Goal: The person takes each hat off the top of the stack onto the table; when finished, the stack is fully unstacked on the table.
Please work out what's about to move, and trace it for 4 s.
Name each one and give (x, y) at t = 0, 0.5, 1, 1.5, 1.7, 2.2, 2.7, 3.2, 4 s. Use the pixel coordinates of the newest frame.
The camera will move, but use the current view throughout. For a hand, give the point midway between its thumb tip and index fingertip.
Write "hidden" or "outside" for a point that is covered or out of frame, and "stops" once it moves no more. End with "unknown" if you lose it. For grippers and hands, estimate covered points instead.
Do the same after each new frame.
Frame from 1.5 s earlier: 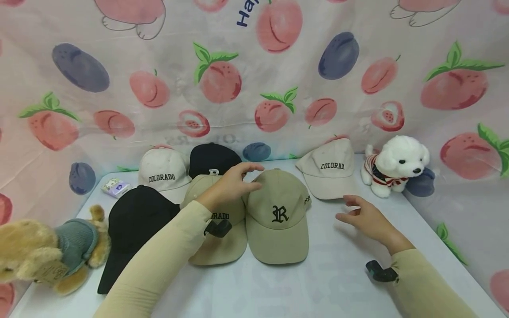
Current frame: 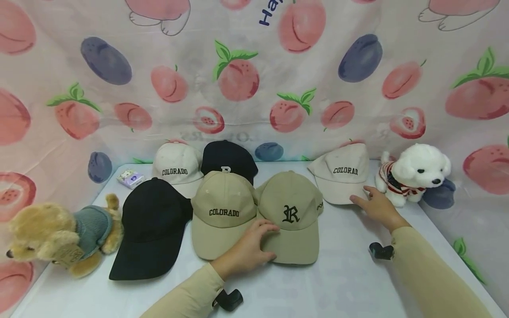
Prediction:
white COLORADO baseball cap: (342, 173) (337, 172) (323, 167) (310, 165) (310, 166) (307, 164) (304, 163) (300, 163) (280, 162)
right hand: (359, 191) (351, 189) (336, 185) (327, 184) (328, 175) (320, 154) (312, 154) (310, 155) (291, 157)

